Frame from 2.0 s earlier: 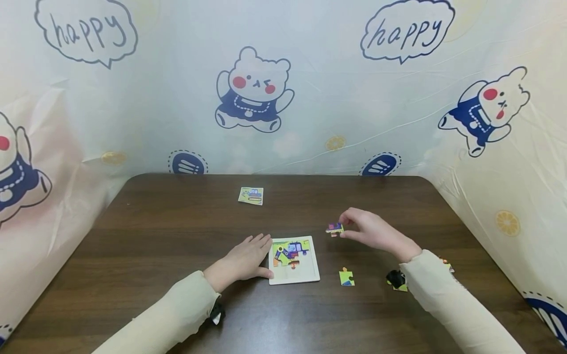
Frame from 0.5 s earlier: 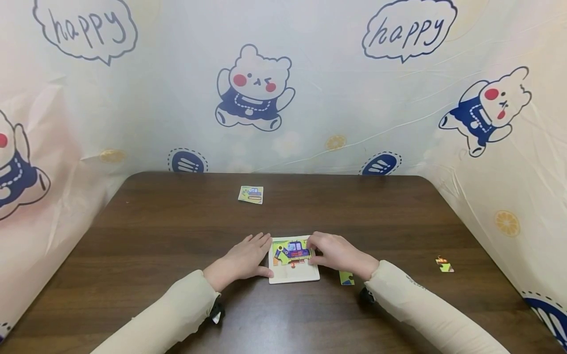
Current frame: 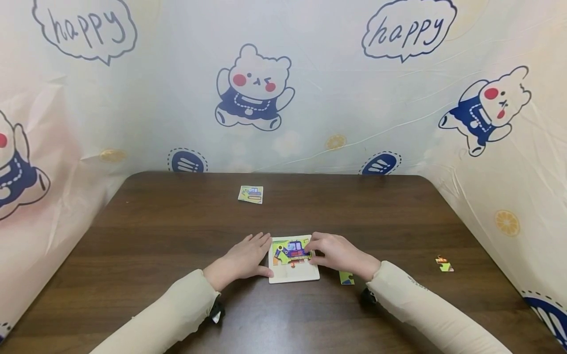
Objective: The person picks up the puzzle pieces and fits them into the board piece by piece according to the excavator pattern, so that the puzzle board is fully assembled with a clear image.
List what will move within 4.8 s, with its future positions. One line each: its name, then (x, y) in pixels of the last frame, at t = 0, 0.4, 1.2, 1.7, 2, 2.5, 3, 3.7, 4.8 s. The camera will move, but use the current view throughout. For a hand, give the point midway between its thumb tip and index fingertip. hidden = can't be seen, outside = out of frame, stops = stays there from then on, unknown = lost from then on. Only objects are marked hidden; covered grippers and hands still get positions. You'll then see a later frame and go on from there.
green puzzle piece with blue triangle: (347, 279) (347, 279) (347, 279) (347, 279) (346, 277) (347, 276) (330, 268) (288, 272) (280, 272)
right hand: (298, 260) (296, 261) (305, 261) (331, 270) (343, 279) (344, 279) (327, 272) (286, 274) (276, 275)

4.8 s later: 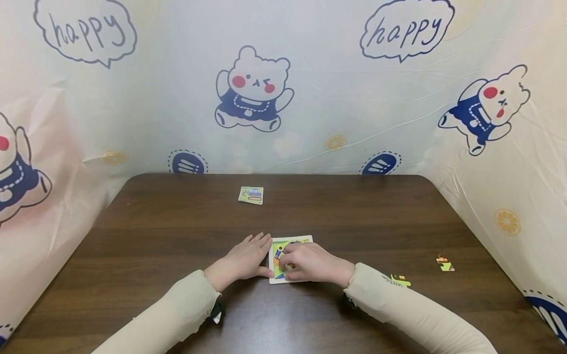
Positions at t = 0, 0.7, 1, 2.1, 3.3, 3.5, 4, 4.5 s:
lime green puzzle piece with side tabs: (401, 281) (401, 281) (401, 281) (401, 281) (397, 279) (388, 269) (355, 252) (324, 254)
right hand: (276, 276) (278, 276) (285, 275) (363, 263) (391, 281) (383, 272) (351, 255) (319, 258)

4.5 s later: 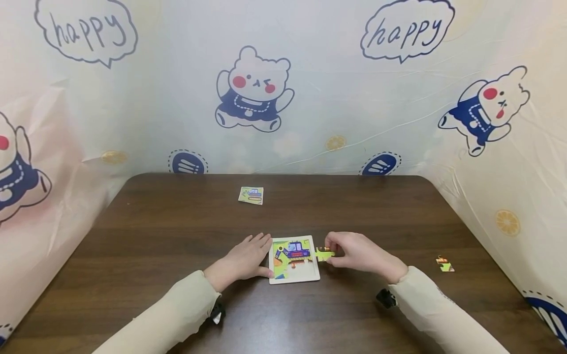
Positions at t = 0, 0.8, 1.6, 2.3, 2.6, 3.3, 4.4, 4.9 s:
lime green puzzle piece with side tabs: (324, 255) (295, 270) stops
green and orange corner puzzle piece: (445, 265) (445, 265) (445, 265) (445, 265) (445, 264) (444, 263) (440, 258) (389, 233)
right hand: (319, 258) (291, 272) (286, 276) (321, 251) (361, 243) (434, 262) (436, 263) (385, 238)

